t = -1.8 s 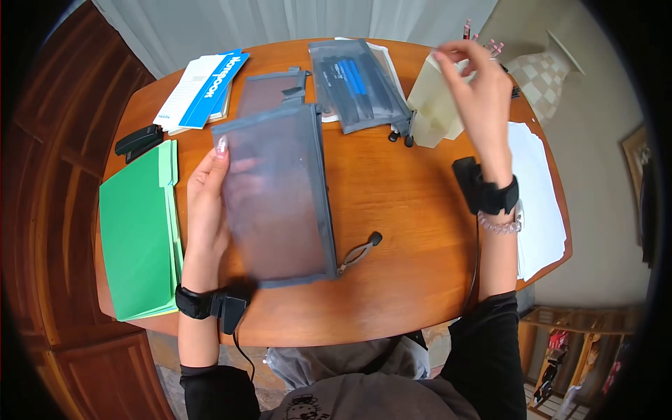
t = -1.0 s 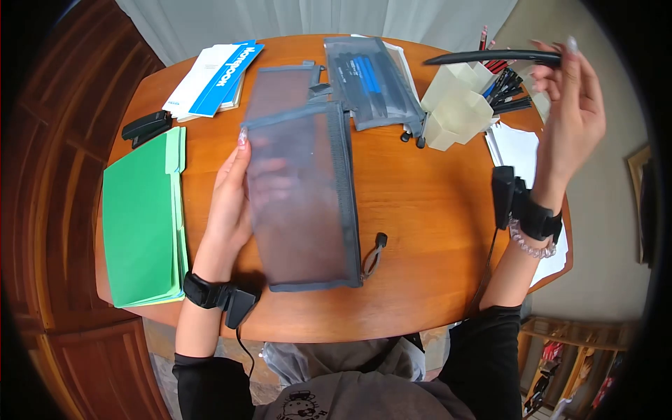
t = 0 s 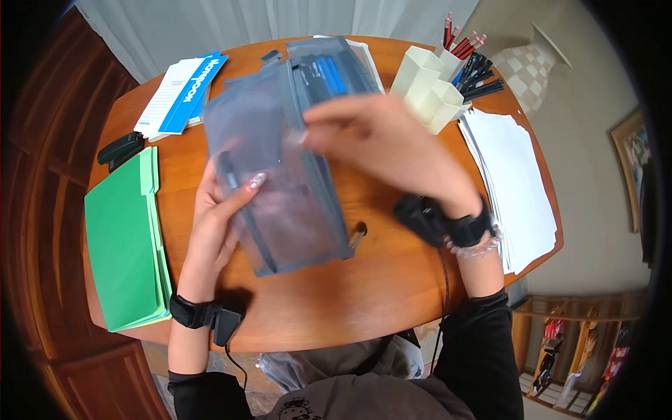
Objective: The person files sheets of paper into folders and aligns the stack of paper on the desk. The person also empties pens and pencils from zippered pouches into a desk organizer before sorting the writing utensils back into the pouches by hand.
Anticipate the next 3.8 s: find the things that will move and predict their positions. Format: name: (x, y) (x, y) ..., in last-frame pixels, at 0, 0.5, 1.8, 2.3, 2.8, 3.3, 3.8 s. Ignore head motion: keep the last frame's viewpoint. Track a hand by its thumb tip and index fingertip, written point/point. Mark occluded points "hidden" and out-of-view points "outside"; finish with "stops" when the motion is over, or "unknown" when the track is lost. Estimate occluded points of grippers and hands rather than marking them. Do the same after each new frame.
clear and black pen: hidden hidden (348, 78) (272, 187) (246, 212) stops
black pen: hidden hidden hidden hidden hidden (491, 92) (491, 51)
left hand: (253, 181)/(237, 141) (243, 171)/(233, 142) (239, 173)/(236, 145) (237, 168)/(244, 148) (254, 179)/(245, 146) (251, 175)/(244, 146) (248, 178)/(242, 146)
right hand: (310, 137)/(319, 137) (458, 66)/(471, 66) (362, 51)/(363, 50) (281, 132)/(291, 171) (481, 44)/(495, 33) (507, 85)/(508, 98) (511, 40)/(501, 38)

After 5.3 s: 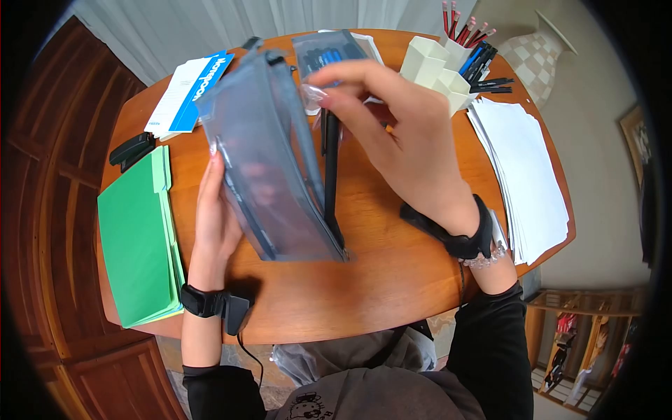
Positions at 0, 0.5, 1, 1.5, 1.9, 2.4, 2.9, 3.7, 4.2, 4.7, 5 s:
gray mesh zipper pouch: (270, 163) (291, 170) (286, 167) (285, 168) (290, 180) (296, 181) (277, 169) (292, 184) (283, 180) (284, 176) (289, 179)
clear and black pen: (242, 205) (255, 195) hidden hidden hidden hidden hidden hidden hidden hidden hidden
black pen: (331, 168) (269, 208) hidden hidden hidden hidden hidden hidden hidden hidden hidden
black pen: hidden hidden (492, 83) (502, 37) (279, 196) (284, 207) (259, 193) (279, 205) stops
black pen: hidden hidden hidden (488, 80) (488, 80) (488, 80) (490, 82) (372, 102) (394, 67) (402, 50) (316, 159)
left hand: (210, 152)/(237, 142) (231, 153)/(253, 136) (236, 154)/(253, 139) (238, 159)/(257, 140) (243, 164)/(266, 146) (285, 192)/(279, 154) (246, 170)/(253, 158) (273, 187)/(282, 164) (264, 185)/(277, 155) (262, 184)/(268, 153) (268, 187)/(273, 157)
right hand: (322, 114)/(318, 94) (388, 52)/(373, 41) (494, 79)/(504, 73) (566, 32)/(564, 28) (316, 127)/(319, 134) (341, 99)/(345, 116) (500, 77)/(504, 88) (429, 27)/(417, 9) (479, 20)/(475, 7) (493, 17)/(491, 6) (345, 73)/(354, 68)

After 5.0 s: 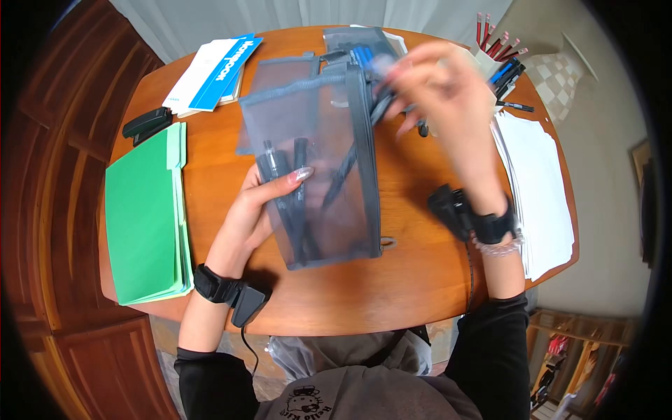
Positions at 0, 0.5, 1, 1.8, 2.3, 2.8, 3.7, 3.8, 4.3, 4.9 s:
gray mesh zipper pouch: (315, 168) (300, 164) (300, 168) (312, 180) (300, 174) (309, 179) (325, 164) (336, 159) (325, 160) (325, 161)
black pen: (355, 149) (320, 182) (306, 184) (330, 213) (334, 197) (348, 207) hidden hidden hidden hidden
black pen: (516, 106) (516, 106) (513, 106) (399, 94) (312, 157) (331, 170) hidden hidden hidden hidden
black pen: hidden hidden hidden hidden hidden hidden hidden hidden (509, 75) (537, 78)
left hand: (294, 174)/(300, 144) (254, 144)/(275, 131) (251, 147)/(277, 139) (290, 175)/(302, 152) (285, 161)/(297, 132) (293, 165)/(308, 144) (309, 173)/(317, 149) (315, 178)/(318, 155) (297, 163)/(304, 144) (297, 163)/(305, 144)
right hand: (394, 68)/(399, 65) (390, 76)/(377, 46) (517, 103)/(517, 101) (466, 39)/(444, 35) (360, 106)/(350, 69) (365, 92)/(369, 63) (333, 151)/(316, 131) (346, 133)/(329, 116) (510, 70)/(529, 71) (543, 67)/(550, 75)

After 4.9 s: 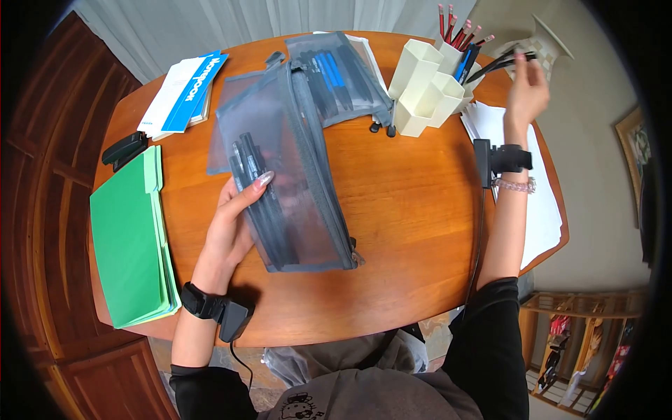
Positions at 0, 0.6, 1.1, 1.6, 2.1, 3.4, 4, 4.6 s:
black pen: (506, 64) (501, 55) (304, 133) (271, 199) hidden hidden hidden hidden
black pen: (491, 65) (447, 202) (452, 204) (456, 206) (459, 207) (263, 110) (268, 172) hidden
black pen: hidden hidden hidden hidden (470, 64) (470, 64) (465, 59) (496, 37)
left hand: (261, 179)/(269, 158) (261, 180)/(268, 162) (265, 186)/(272, 166) (249, 179)/(265, 164) (247, 170)/(266, 160) (256, 180)/(272, 163) (254, 175)/(271, 161) (255, 182)/(268, 162)
right hand: (511, 52)/(520, 59) (522, 36)/(527, 38) (339, 77)/(323, 55) (381, 96)/(395, 58) (454, 160)/(456, 153) (336, 139)/(313, 113) (456, 60)/(477, 50) (523, 31)/(522, 29)

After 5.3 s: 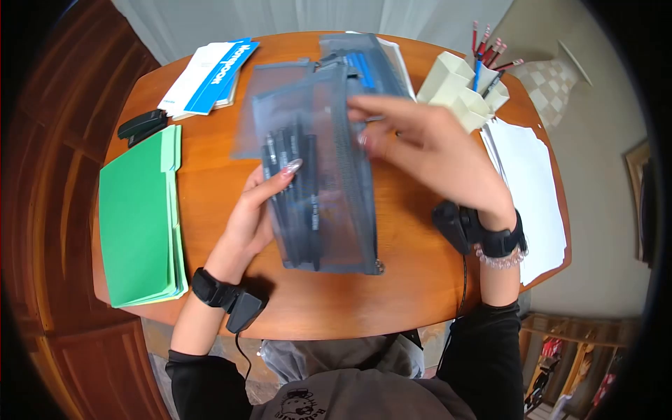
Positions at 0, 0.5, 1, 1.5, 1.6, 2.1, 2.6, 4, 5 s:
gray mesh zipper pouch: (318, 173) (318, 168) (318, 168) (315, 173) (315, 172) (316, 170) (316, 167) (284, 161) (325, 329)
blue pen: (477, 73) (478, 72) (492, 67) (514, 60) (469, 63) (316, 186) (317, 185) (279, 166) (375, 347)
black pen: (494, 83) (494, 83) (494, 83) (494, 83) (494, 83) (497, 86) (498, 88) (271, 159) hidden
left hand: (289, 173)/(301, 156) (286, 167)/(295, 156) (287, 168)/(295, 156) (289, 168)/(301, 154) (290, 169)/(304, 154) (285, 167)/(298, 155) (278, 166)/(294, 155) (258, 150)/(267, 134) outside/(178, 392)
right hand: (376, 134)/(358, 113) (476, 69)/(488, 64) (472, 82)/(470, 78) (557, 51)/(541, 43) (513, 41)/(494, 28) (464, 50)/(452, 45) (500, 84)/(500, 80) (357, 238)/(332, 145) (415, 93)/(393, 53)

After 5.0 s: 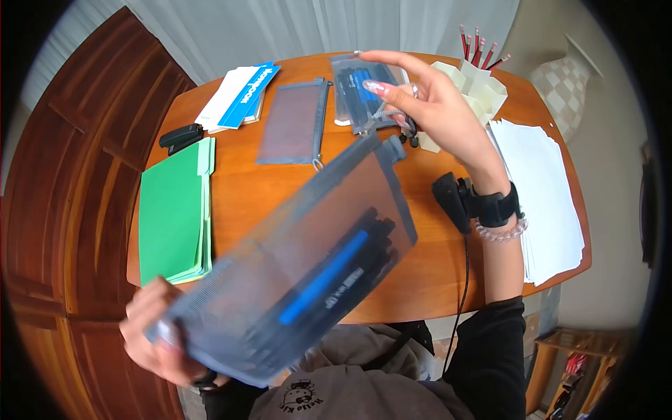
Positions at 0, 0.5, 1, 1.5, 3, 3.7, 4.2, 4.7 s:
gray mesh zipper pouch: (294, 268) (313, 49) (322, 97) stops
gray mesh zipper pouch: (293, 123) (293, 123) (282, 125) (279, 133) (347, 202) (331, 196) (337, 199) (340, 199)
blue pen: (323, 278) (329, 157) (332, 87) stops
red and black pencil: hidden hidden hidden hidden (500, 62) (500, 62) (507, 48) (438, 68)
left hand: (164, 333)/(176, 306) (293, 86)/(290, 66) (294, 160)/(286, 146) (273, 168)/(277, 141) (246, 142)/(259, 113) (280, 147)/(308, 143) (289, 154)/(317, 150) (293, 154)/(326, 157)
right hand: (372, 95)/(357, 68) (479, 35)/(459, 15) (447, 53)/(428, 36) (396, 122)/(392, 110) (359, 137)/(340, 118) (461, 71)/(473, 56) (501, 51)/(510, 38) (460, 33)/(493, 6)

